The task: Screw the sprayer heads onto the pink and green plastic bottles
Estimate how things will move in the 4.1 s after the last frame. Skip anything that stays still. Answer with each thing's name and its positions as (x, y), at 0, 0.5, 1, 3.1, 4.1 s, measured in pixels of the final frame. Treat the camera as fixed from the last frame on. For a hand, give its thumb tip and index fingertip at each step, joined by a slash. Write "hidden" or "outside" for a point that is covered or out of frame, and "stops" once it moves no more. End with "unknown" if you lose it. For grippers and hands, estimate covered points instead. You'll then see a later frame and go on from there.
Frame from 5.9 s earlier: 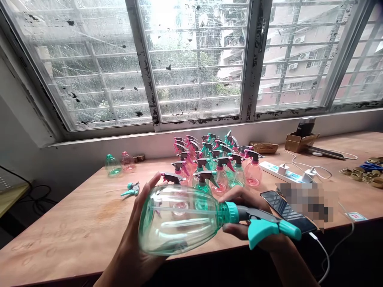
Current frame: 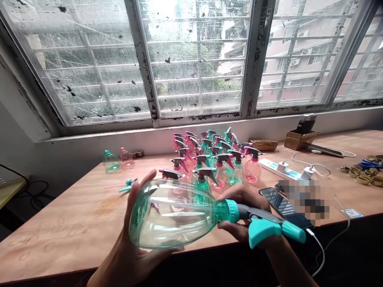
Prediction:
green spray bottle with teal sprayer head: (182, 214) (180, 218) (178, 216) (175, 211) (177, 207)
right hand: (216, 225)/(220, 204) (216, 224)/(219, 203) (214, 228)/(217, 204) (207, 223)/(210, 202) (209, 219)/(212, 201)

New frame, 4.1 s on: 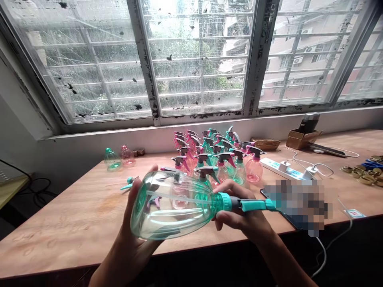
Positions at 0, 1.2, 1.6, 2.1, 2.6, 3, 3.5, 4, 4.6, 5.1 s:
right hand: (212, 217)/(214, 200) (216, 212)/(218, 197) (215, 210)/(218, 195) (212, 221)/(217, 197) (213, 222)/(217, 200) (213, 220)/(216, 200) (213, 223)/(214, 203) (214, 228)/(213, 204) (213, 223)/(218, 201) (218, 213)/(222, 194)

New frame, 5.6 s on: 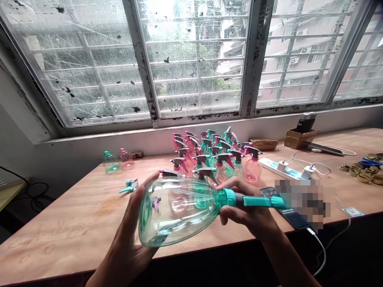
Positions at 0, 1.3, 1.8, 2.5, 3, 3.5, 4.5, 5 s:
green spray bottle with teal sprayer head: (185, 209) (175, 199) (174, 204) (176, 213) (175, 212) (175, 211) (177, 213) (178, 213)
left hand: (165, 226)/(142, 189) (164, 227)/(141, 181) (163, 241)/(135, 181) (178, 245)/(141, 177) (177, 236)/(143, 178) (170, 236)/(138, 180) (174, 243)/(144, 181) (174, 241)/(147, 180)
right hand: (218, 210)/(219, 196) (206, 218)/(211, 196) (206, 220)/(211, 196) (209, 217)/(213, 198) (207, 223)/(212, 200) (206, 220)/(211, 199) (211, 217)/(213, 200) (210, 211)/(213, 196)

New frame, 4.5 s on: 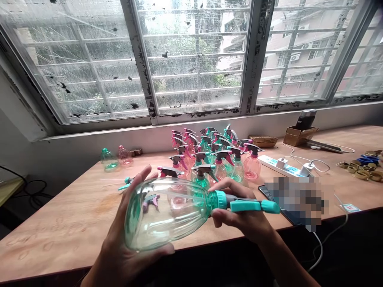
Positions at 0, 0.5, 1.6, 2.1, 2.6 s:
left hand: (172, 241)/(141, 179) (173, 239)/(144, 178) (166, 234)/(135, 184) (174, 232)/(143, 177) (176, 244)/(140, 177)
right hand: (210, 215)/(212, 198) (209, 209)/(212, 193) (211, 210)/(214, 196) (210, 218)/(214, 199) (210, 224)/(212, 202)

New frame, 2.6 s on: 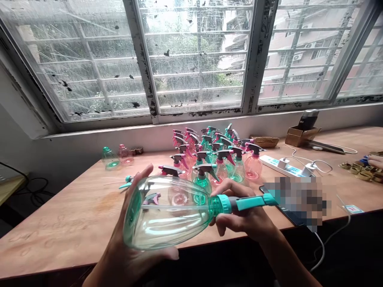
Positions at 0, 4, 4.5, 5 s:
left hand: (177, 243)/(142, 176) (163, 230)/(134, 185) unknown
right hand: (213, 223)/(215, 201) (215, 212)/(216, 199) (216, 215)/(216, 198) (211, 216)/(215, 199)

